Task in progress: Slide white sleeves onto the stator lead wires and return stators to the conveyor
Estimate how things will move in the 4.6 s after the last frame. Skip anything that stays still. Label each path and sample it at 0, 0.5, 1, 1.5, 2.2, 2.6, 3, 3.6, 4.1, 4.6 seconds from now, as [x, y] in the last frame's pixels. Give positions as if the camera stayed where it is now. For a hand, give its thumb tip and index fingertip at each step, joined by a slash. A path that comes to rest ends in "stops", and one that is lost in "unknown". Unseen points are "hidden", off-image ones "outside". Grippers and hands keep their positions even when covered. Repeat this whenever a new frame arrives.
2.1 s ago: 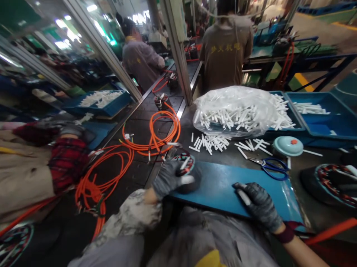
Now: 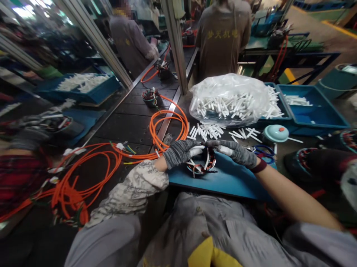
wound stator with orange cable: [201, 160] [199, 161] [200, 161] [200, 161] [202, 160] [203, 160] [201, 150] [202, 152] stops
white insulating sleeve: hidden hidden hidden hidden hidden hidden hidden [252, 155] [220, 159] [208, 151]
left hand: [199, 149]/[202, 145] [193, 149]/[191, 145] [193, 149]/[194, 154] [193, 146]/[191, 154] [207, 150]/[200, 146] [208, 149]/[203, 146] [198, 150]/[197, 136] [199, 166]/[203, 154] [202, 159]/[204, 155] [204, 152]/[208, 150]
right hand: [217, 150]/[207, 143] [197, 148]/[196, 151] [198, 150]/[192, 151] [195, 149]/[191, 151] [209, 147]/[204, 147] [208, 145]/[208, 144] [234, 147]/[232, 143] [255, 155]/[253, 150] [224, 158]/[221, 156] [215, 151]/[211, 145]

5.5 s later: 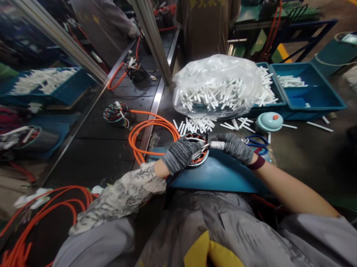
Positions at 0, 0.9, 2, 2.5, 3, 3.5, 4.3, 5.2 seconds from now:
wound stator with orange cable: [195, 150] [193, 151] [192, 150] [193, 148] [193, 149] [190, 150] [189, 150] [186, 154]
white insulating sleeve: [205, 146] [214, 147] [212, 146] [211, 146] [211, 145] [207, 148] stops
white insulating sleeve: hidden hidden hidden hidden [229, 162] [203, 168] [195, 171] [207, 175]
left hand: [199, 149]/[205, 144] [165, 200]/[176, 186] [214, 177]/[216, 169] [196, 160]/[204, 154] [196, 161]/[206, 156] [189, 162]/[203, 157] [184, 167]/[201, 166] [188, 167]/[189, 158]
right hand: [209, 146]/[207, 146] [263, 134]/[259, 131] [267, 140]/[267, 135] [287, 152]/[284, 148] [224, 166]/[220, 158] [208, 172]/[206, 163] [195, 170]/[194, 176] [237, 164]/[232, 160]

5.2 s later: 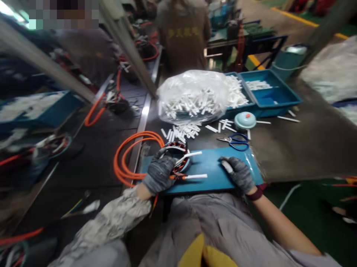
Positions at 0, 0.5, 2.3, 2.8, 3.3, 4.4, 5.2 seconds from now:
wound stator with orange cable: [175, 159] hidden [7, 256] stops
wound stator with orange cable: [116, 104] [116, 104] [112, 111] hidden hidden [185, 167] [184, 171]
right hand: [222, 161]/[219, 160] [224, 164]/[223, 160] [222, 168]/[218, 163] [221, 165]/[216, 163] [219, 164]/[217, 160] [206, 169]/[194, 163] [184, 176]/[184, 176]

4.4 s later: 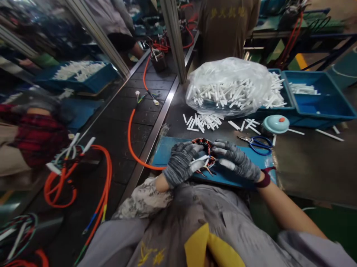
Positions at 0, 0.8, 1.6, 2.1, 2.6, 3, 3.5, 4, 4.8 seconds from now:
wound stator with orange cable: [201, 154] [197, 157] [199, 157] [201, 158] [194, 149] [194, 147] [193, 144] [194, 143] [194, 147]
white insulating sleeve: hidden hidden hidden hidden hidden [223, 146] [223, 145] [204, 148] [213, 145]
left hand: [203, 164]/[203, 150] [192, 161]/[193, 161] [198, 159]/[194, 159] [194, 180]/[199, 153] [203, 164]/[198, 145] [195, 167]/[197, 156] [193, 165]/[200, 151] [197, 160]/[201, 151] [195, 162]/[201, 156]
right hand: [222, 161]/[213, 152] [200, 161]/[199, 162] [209, 158]/[205, 155] [219, 133]/[217, 129] [219, 132]/[221, 128] [227, 147]/[223, 144] [228, 148]/[226, 143] [207, 145]/[202, 148] [229, 137]/[230, 131]

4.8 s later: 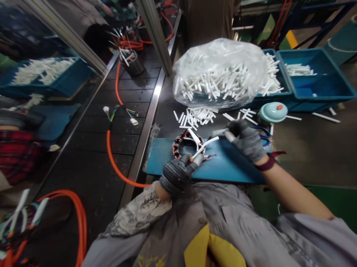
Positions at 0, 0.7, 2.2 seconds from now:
wound stator with orange cable: [189, 148] [188, 148] [154, 155]
white insulating sleeve: [210, 142] [210, 141] [165, 141]
white insulating sleeve: [220, 132] [217, 158] [170, 157]
left hand: [192, 162]/[198, 155] [197, 163]/[200, 153] [160, 167]/[157, 156]
right hand: [226, 132]/[227, 125] [215, 161]/[209, 157] [231, 155]/[226, 152]

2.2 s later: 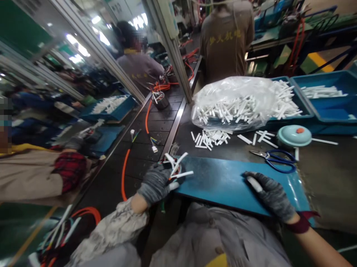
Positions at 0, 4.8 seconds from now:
wound stator with orange cable: [172, 171] [60, 212]
right hand: [248, 179]/[243, 175] [269, 144]/[267, 146]

